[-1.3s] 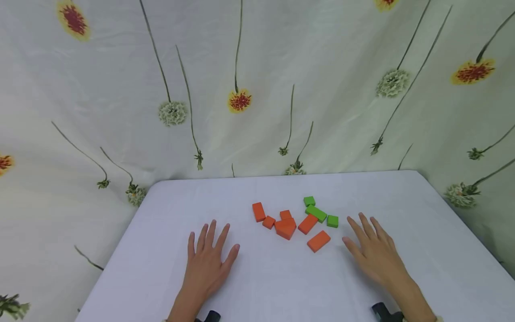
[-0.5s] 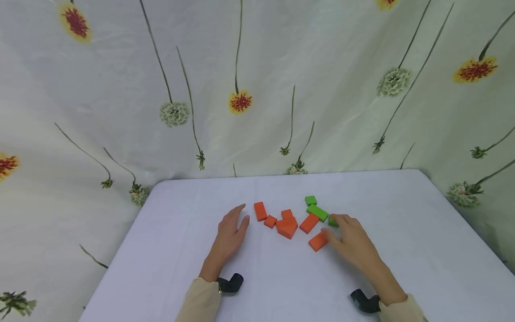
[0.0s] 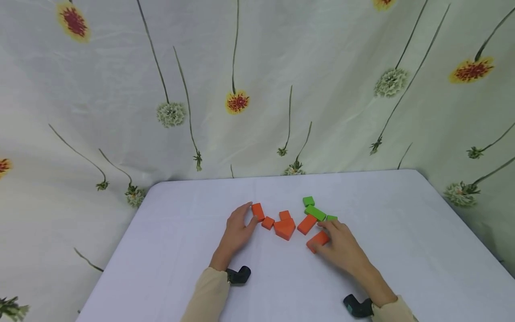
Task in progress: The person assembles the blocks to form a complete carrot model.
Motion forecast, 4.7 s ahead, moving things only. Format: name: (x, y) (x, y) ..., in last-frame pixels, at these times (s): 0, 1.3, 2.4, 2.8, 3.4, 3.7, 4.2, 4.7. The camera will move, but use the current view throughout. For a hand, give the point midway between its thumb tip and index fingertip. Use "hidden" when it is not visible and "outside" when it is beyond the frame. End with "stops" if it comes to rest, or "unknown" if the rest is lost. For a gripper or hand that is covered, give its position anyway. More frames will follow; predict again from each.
orange rectangular block: (257, 212) (255, 217) (271, 247) (270, 254) (266, 257) stops
orange rectangular block: (318, 241) (318, 236) (298, 244) (287, 253) (278, 256) stops
left hand: (244, 210) (245, 216) (261, 246) (260, 253) (255, 256) stops
right hand: (304, 234) (304, 234) (283, 243) (271, 253) (264, 257) stops

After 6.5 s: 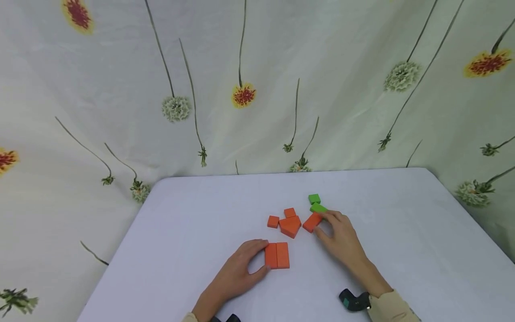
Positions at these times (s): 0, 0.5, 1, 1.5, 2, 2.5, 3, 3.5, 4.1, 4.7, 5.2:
orange rectangular block: (312, 222) (312, 222) (313, 224) (313, 225) (313, 224) (305, 236) (297, 252) (294, 254) (290, 252) stops
right hand: (307, 221) (307, 226) (303, 227) (302, 228) (302, 224) (295, 236) (287, 251) (284, 254) (280, 252) (280, 252) (277, 239)

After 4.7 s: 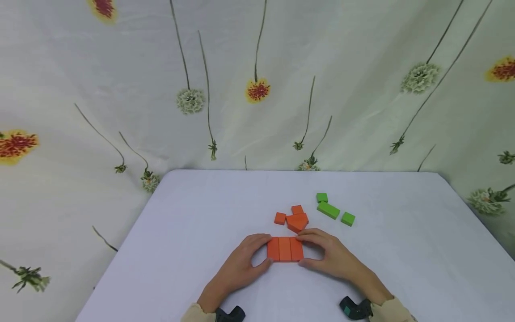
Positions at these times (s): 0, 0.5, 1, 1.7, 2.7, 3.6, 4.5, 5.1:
small orange square block: (280, 218) (280, 218) (280, 218) (280, 218) (279, 226) (282, 250) (281, 268) (280, 268)
right hand: (287, 249) (285, 235) (280, 223) (272, 219) (271, 227) (273, 248) (270, 270) (271, 271)

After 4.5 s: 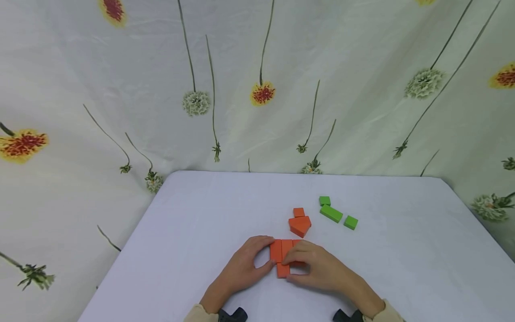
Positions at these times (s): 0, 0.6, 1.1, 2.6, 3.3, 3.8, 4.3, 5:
small orange square block: (299, 212) (299, 212) (299, 212) (298, 211) (297, 212) (295, 209) (301, 218) (301, 236)
right hand: (273, 271) (274, 273) (278, 250) (288, 214) (286, 211) (284, 208) (289, 217) (288, 235)

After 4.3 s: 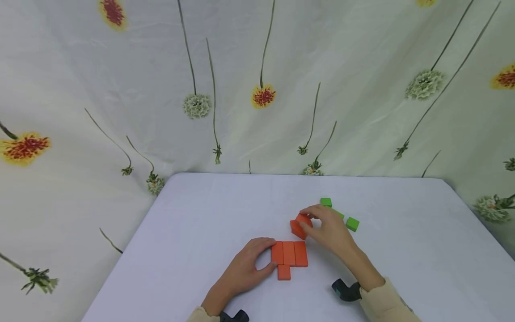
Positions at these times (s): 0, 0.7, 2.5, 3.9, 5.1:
small orange square block: (303, 220) (303, 238) (296, 272) stops
orange rectangular block: (297, 226) (297, 226) (297, 226) (301, 224) (315, 221)
right hand: (290, 219) (289, 237) (284, 272) (301, 225) (310, 222)

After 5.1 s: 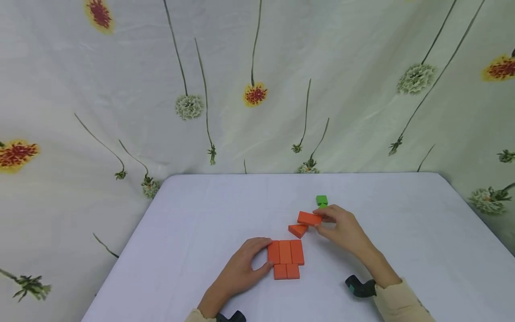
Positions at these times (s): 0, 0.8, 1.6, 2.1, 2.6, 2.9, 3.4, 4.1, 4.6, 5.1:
orange rectangular block: (310, 219) (292, 252) (287, 277) (288, 283) stops
orange triangular block: (299, 230) (299, 230) (299, 230) (299, 230) (299, 230) (299, 230) (293, 230) (302, 230) (309, 231) (312, 233)
right hand: (305, 221) (289, 250) (284, 274) (284, 281) (283, 285) (282, 282) (281, 240) (292, 234) stops

